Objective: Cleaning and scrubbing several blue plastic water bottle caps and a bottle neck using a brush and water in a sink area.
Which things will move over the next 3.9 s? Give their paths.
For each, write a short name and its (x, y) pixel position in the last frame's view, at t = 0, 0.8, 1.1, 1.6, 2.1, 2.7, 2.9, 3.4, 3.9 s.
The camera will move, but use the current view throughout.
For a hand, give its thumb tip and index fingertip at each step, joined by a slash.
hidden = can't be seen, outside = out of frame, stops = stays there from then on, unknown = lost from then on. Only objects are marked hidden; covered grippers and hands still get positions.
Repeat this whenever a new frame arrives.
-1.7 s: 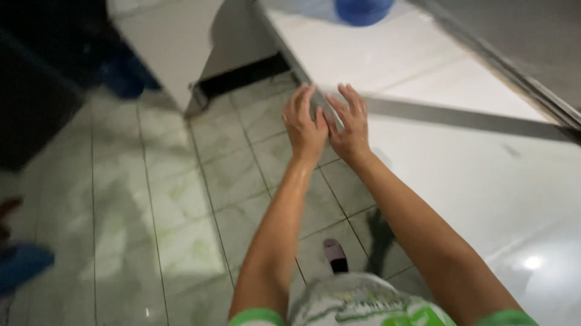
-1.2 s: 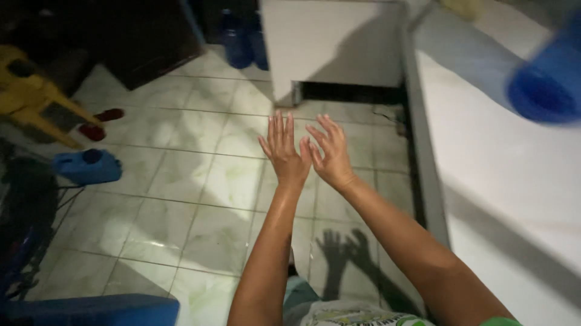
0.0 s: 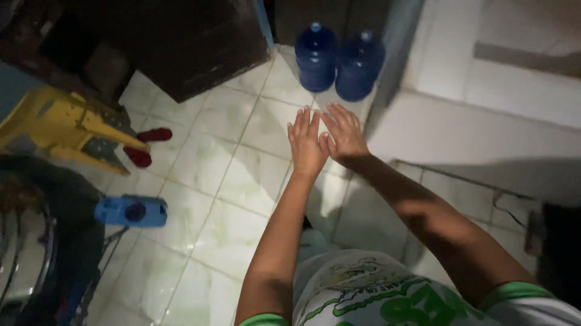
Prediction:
large blue plastic water jug: (316, 60) (316, 60) (316, 60) (318, 69) (317, 49) outside outside outside outside
small blue bottle cap: (315, 28) (315, 28) hidden hidden hidden outside outside hidden hidden
left hand: (324, 135)/(317, 111) (314, 1)/outside (314, 11)/outside (311, 34)/(307, 22) (330, 2)/outside outside outside outside outside
right hand: (326, 135)/(322, 114) (318, 16)/(320, 11) (317, 20)/(319, 15) (311, 31)/(313, 27) outside outside outside outside outside

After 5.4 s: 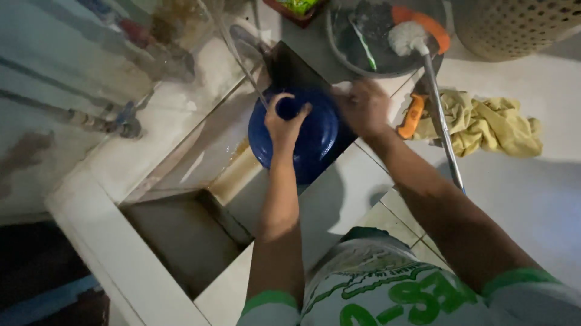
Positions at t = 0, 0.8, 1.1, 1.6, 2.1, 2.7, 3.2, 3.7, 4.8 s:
large blue plastic water jug: (294, 133) (283, 138) (273, 138) (258, 141) (251, 149) (282, 144) (280, 148) (259, 148) (266, 158)
dark gray scrubbing pad: (372, 23) (374, 27) outside (255, 96) (270, 118) (375, 10) (374, 37) (280, 137) (283, 140)
left hand: (306, 106)/(292, 100) (284, 123)/(270, 120) (272, 127)/(259, 122) (250, 132)/(232, 129) (258, 129)/(244, 129) (299, 137)/(282, 126) (289, 129)/(268, 125) (254, 125)/(241, 131) (264, 136)/(249, 140)
right hand: (334, 93)/(349, 102) (374, 46)/(381, 41) (400, 12)/(404, 9) (265, 141)/(260, 132) (266, 128)/(261, 122) (374, 24)/(374, 13) (375, 61)/(370, 42) (290, 143)/(271, 132) (279, 138)/(270, 128)

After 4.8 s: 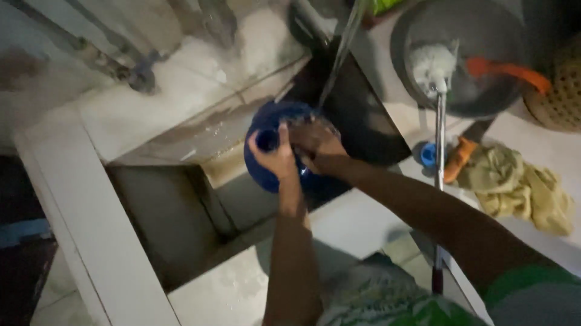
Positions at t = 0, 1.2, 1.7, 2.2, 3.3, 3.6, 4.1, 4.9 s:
large blue plastic water jug: (289, 149) (279, 149) (280, 137) (262, 162) (264, 162) (268, 160) (271, 155) (275, 163)
dark gray scrubbing pad: (310, 133) (302, 121) (303, 111) (262, 148) (253, 120) (254, 130) (304, 112) (238, 170)
left hand: (294, 123)/(275, 123) (266, 128)/(249, 128) (288, 133)/(269, 126) (202, 160)/(200, 160) (192, 172)/(201, 170) (191, 165)/(203, 164) (197, 167)/(196, 163) (200, 162)/(208, 162)
right hand: (305, 130)/(299, 116) (285, 133)/(278, 124) (290, 125)/(288, 116) (262, 155)/(255, 135) (242, 136)/(246, 131) (252, 140)/(252, 136) (302, 119)/(304, 113) (246, 172)/(235, 171)

